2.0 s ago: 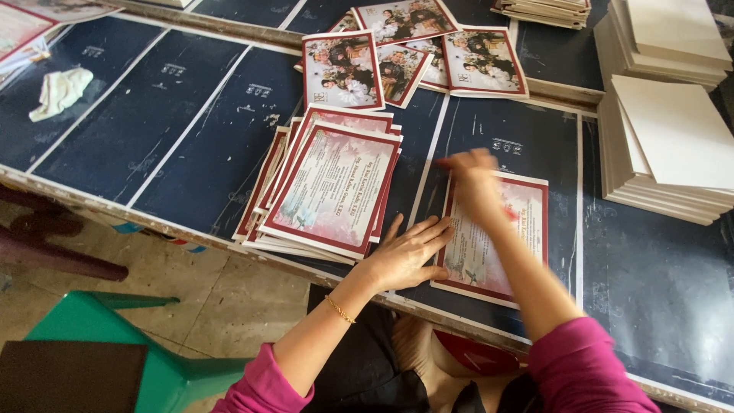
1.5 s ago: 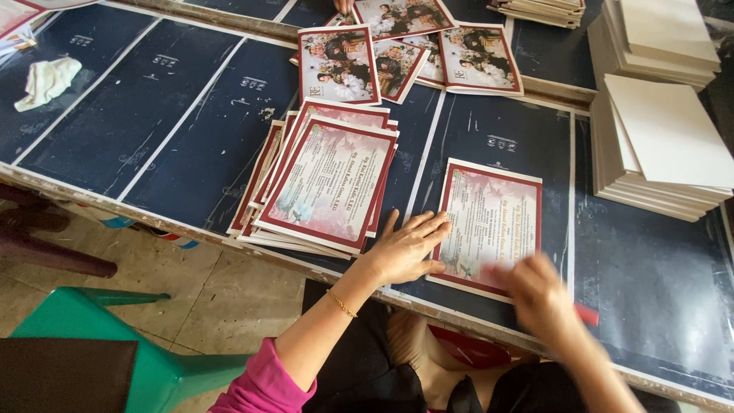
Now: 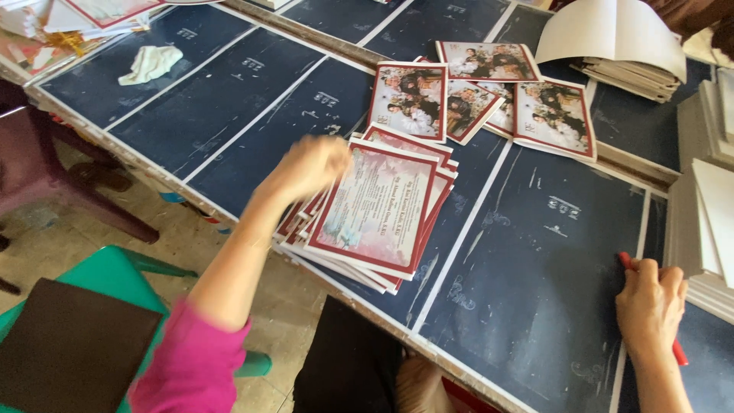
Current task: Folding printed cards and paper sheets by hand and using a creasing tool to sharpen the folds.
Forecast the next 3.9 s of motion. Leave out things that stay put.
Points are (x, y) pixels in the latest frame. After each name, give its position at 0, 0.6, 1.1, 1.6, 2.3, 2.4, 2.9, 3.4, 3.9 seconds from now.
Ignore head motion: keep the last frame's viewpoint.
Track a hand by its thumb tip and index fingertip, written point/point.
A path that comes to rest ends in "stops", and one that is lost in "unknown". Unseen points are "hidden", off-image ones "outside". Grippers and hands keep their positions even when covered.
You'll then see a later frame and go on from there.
red creasing tool: (651, 309) (656, 308) (570, 362) outside outside outside outside outside outside
red-bordered printed card: (409, 101) (464, 60) (537, 354) (550, 363) (590, 358) (594, 366) (589, 345) (592, 339) (652, 356)
white cardboard sheet: (718, 218) (718, 218) (718, 218) (718, 218) (718, 218) (718, 218) outside outside (551, 295)
left hand: (350, 176)/(350, 168) (441, 77)/(445, 64) (491, 371)/(500, 364) (470, 376)/(474, 351) (459, 331)/(473, 301) (464, 331)/(478, 298) (460, 316)/(490, 288) (483, 304)/(486, 302) (477, 315)/(486, 276)
right hand: (631, 273)/(637, 269) (637, 273)/(639, 268) (521, 345)/(529, 324) outside outside outside outside outside (584, 378)/(605, 384)

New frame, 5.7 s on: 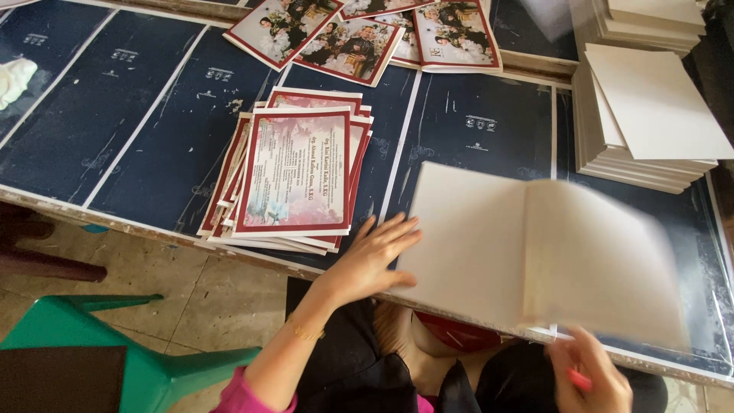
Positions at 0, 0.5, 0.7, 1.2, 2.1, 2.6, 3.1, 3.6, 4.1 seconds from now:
red creasing tool: (580, 381) (535, 285) (534, 282) (493, 282) (549, 287) (531, 170) (483, 287) (599, 282) (596, 280)
red-bordered printed card: (533, 252) (475, 216) (474, 213) (470, 211) (470, 212) (473, 213) (473, 204) (318, 157) (320, 155)
red-bordered printed card: (456, 34) (456, 34) (456, 34) (456, 34) (456, 34) (456, 34) (456, 34) (456, 34) (474, 26)
left hand: (417, 283)/(423, 233) (430, 236)/(422, 179) (428, 264)/(428, 191) (429, 262)/(431, 211) (427, 264)/(430, 213) (427, 263)/(430, 213) (431, 211)/(418, 185) (300, 121)/(285, 87) (454, 83)/(458, 82)
right hand: (553, 357)/(551, 337) (473, 270)/(485, 236) (471, 269)/(484, 234) (462, 265)/(457, 263) (513, 271)/(516, 277) (505, 159)/(504, 165) (448, 281)/(450, 282) (551, 253)/(567, 251) (555, 251)/(578, 232)

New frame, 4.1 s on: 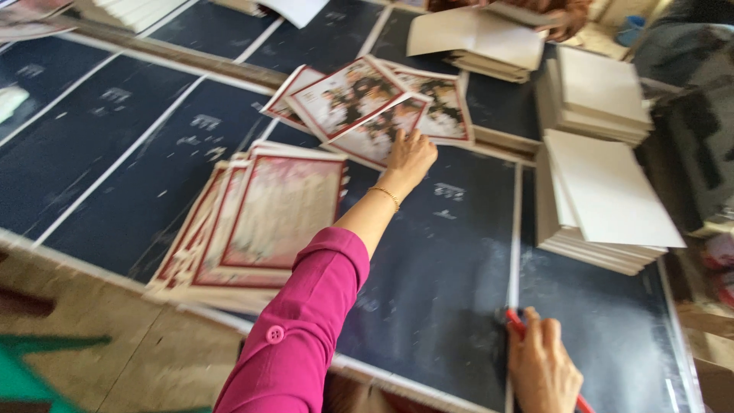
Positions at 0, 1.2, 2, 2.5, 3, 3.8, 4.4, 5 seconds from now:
red creasing tool: (548, 360) (524, 366) (619, 259) (600, 217) (581, 319) (507, 373) stops
red-bordered printed card: (440, 107) (474, 297) (464, 320) (458, 316) (448, 355) (497, 317) (474, 313) (468, 316)
white cardboard sheet: (608, 188) (608, 188) (608, 188) (601, 184) (477, 221) (423, 282) (417, 295) (419, 296)
left hand: (423, 153)/(427, 152) (448, 349)/(462, 325) (364, 350)/(361, 308) (371, 334)/(361, 325) (389, 299)/(387, 250) (369, 300)/(370, 265) (376, 341)/(382, 288) (376, 340)/(383, 288)
right hand: (510, 326)/(531, 309) (499, 375)/(518, 347) (592, 256)/(613, 263) (591, 222)/(595, 224) (560, 301)/(553, 282) (463, 357)/(476, 342) (461, 359)/(462, 330) (470, 362)/(467, 342)

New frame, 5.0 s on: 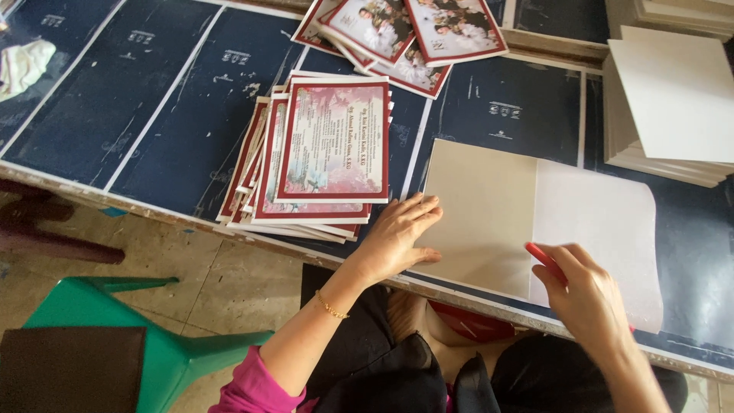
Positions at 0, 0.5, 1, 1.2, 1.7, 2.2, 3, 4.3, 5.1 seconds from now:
red creasing tool: (577, 287) (615, 374) (561, 280) (557, 278) (552, 278) (554, 276) (527, 153) (509, 292) (627, 257)
red-bordered printed card: (545, 226) (559, 249) (503, 203) (499, 202) (497, 204) (496, 209) (494, 213) (497, 213) (324, 166)
white cardboard sheet: (476, 219) (490, 232) hidden hidden hidden hidden hidden hidden hidden
left hand: (438, 259)/(442, 210) (442, 270)/(447, 222) (455, 227)/(447, 167) (447, 250)/(450, 175) (445, 254)/(459, 187) (446, 253)/(451, 208) (450, 263)/(451, 213) (454, 216)/(441, 181) (369, 82)/(375, 78)
right hand: (537, 275)/(532, 257) (582, 355)/(586, 326) (497, 262)/(513, 228) (489, 264)/(510, 227) (484, 267)/(502, 228) (486, 269)/(505, 232) (492, 137)/(497, 135) (469, 280)/(467, 278) (588, 240)/(624, 215)

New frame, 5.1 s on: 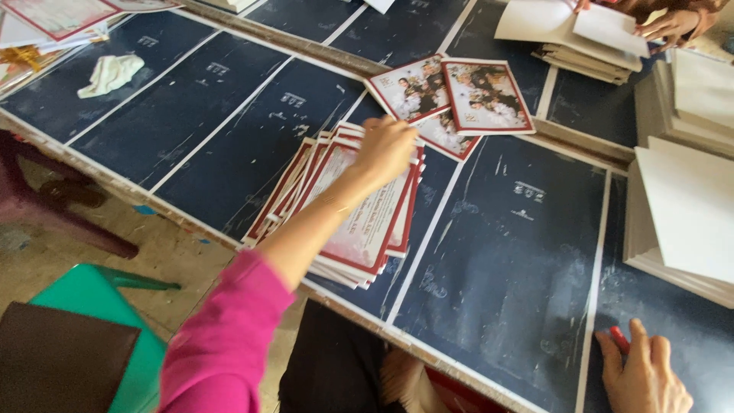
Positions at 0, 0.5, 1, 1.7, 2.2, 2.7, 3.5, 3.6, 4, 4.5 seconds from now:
red creasing tool: (638, 365) (655, 383) (664, 391) outside outside outside outside outside outside outside
red-bordered printed card: (447, 137) (437, 130) (525, 125) (537, 315) (539, 321) (536, 327) (538, 316) (535, 313) (540, 313) (542, 306)
white cardboard sheet: (694, 215) (694, 215) (694, 215) (694, 215) (694, 215) (694, 215) (694, 215) (694, 215) (700, 218) (710, 200)
left hand: (406, 145)/(412, 142) (464, 151)/(473, 153) (500, 84)/(489, 96) (483, 361)/(485, 364) (506, 387)/(486, 385) (427, 324)/(411, 332) (425, 322)/(433, 296) (423, 319)/(432, 296) (422, 321)/(430, 288) (447, 299)/(452, 285)
right hand: (598, 337)/(637, 319) (608, 339)/(632, 328) (624, 344)/(634, 332) (480, 405)/(492, 369) (497, 407)/(504, 388) outside outside outside (730, 263)/outside (727, 287)/outside

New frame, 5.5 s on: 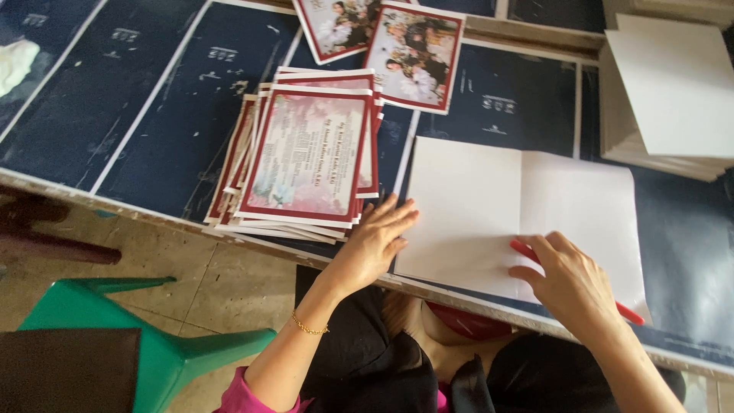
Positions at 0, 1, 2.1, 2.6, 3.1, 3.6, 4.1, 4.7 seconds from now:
red creasing tool: (577, 282) hidden (558, 281) (556, 190) (504, 153) (527, 163) (560, 163) (537, 229)
red-bordered printed card: (528, 218) (521, 258) (488, 203) (487, 206) stops
white cardboard sheet: (461, 216) (453, 246) hidden hidden hidden hidden hidden hidden
left hand: (404, 244)/(420, 208) (405, 292)/(412, 240) (436, 243)/(443, 197) (439, 247)/(446, 205) (440, 247)/(442, 210) (437, 248)/(441, 206) (435, 242)/(444, 205) (431, 237)/(443, 208)

